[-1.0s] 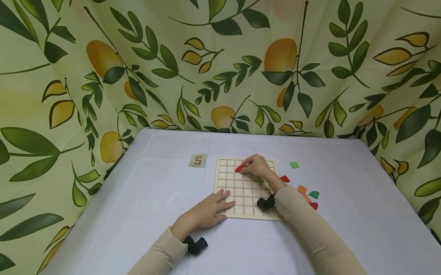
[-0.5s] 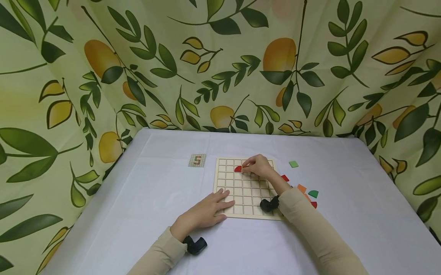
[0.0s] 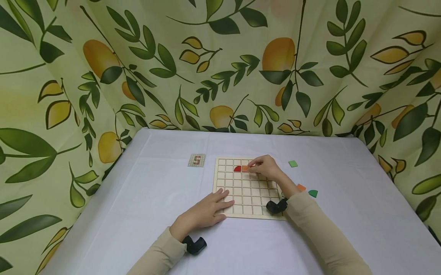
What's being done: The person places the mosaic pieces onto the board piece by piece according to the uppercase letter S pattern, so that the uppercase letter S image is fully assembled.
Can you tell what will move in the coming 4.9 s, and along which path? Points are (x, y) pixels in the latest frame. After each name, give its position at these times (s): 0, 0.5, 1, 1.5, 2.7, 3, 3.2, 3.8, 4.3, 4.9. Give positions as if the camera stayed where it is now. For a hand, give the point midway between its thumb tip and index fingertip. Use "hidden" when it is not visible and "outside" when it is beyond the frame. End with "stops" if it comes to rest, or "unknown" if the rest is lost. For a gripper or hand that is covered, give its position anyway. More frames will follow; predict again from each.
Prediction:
right hand: (250, 169) (259, 167) (271, 164) (280, 162) (296, 158) (298, 159) (298, 161) stops

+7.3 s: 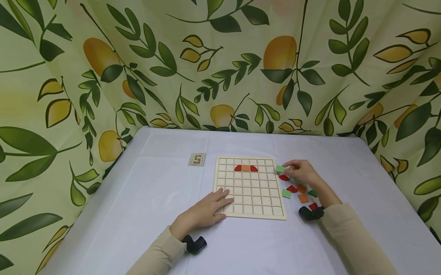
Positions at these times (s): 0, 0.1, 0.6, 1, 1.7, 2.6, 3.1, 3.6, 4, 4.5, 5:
light green square tile: (280, 169) (279, 170) (274, 171) (270, 174) (262, 175) (253, 176) (246, 175) (242, 176) (239, 175) stops
right hand: (286, 170) (285, 171) (279, 173) (275, 175) (268, 177) (257, 178) (251, 178) (246, 176) (244, 176) stops

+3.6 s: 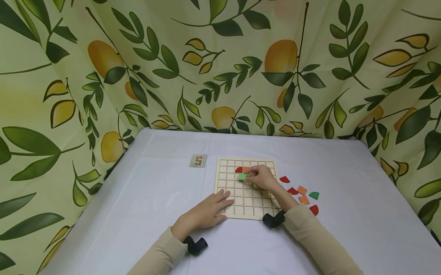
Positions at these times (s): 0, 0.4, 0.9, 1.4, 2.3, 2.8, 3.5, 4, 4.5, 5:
right hand: (247, 178) (245, 178) (244, 178) (243, 178) (250, 179) (259, 183) (278, 189) (296, 192) (315, 192) (322, 198)

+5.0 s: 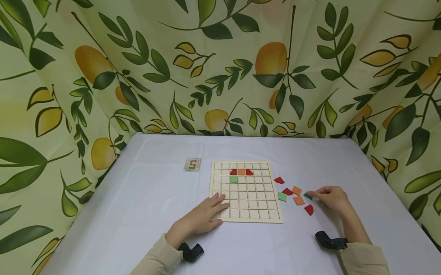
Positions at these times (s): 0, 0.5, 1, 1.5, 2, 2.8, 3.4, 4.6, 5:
dark green quarter-circle tile: (308, 196) (306, 192) (305, 191) (305, 192) (304, 191) (293, 186) (285, 184) (262, 180) (257, 180)
right hand: (316, 197) (312, 197) (313, 196) (313, 196) (312, 195) (300, 190) (291, 187) (268, 182) (262, 182)

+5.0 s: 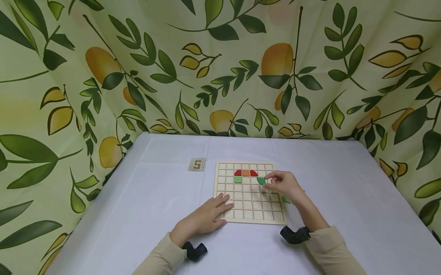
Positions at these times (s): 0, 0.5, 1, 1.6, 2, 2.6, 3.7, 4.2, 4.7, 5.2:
dark green quarter-circle tile: (261, 181) (254, 182) (248, 182) (242, 184) (240, 184) stops
right hand: (267, 184) (260, 184) (252, 185) (246, 187) (244, 187) (243, 188) (243, 189) (243, 189) (248, 190) (254, 192)

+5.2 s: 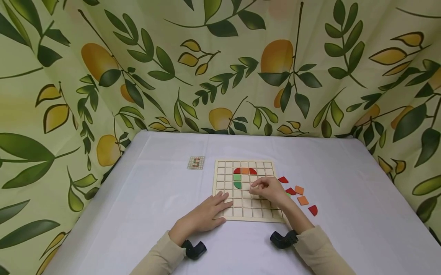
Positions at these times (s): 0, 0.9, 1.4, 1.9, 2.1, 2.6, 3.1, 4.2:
right hand: (253, 191) (282, 194) (294, 192) (303, 192) (306, 193) (307, 194) (308, 193) (304, 191)

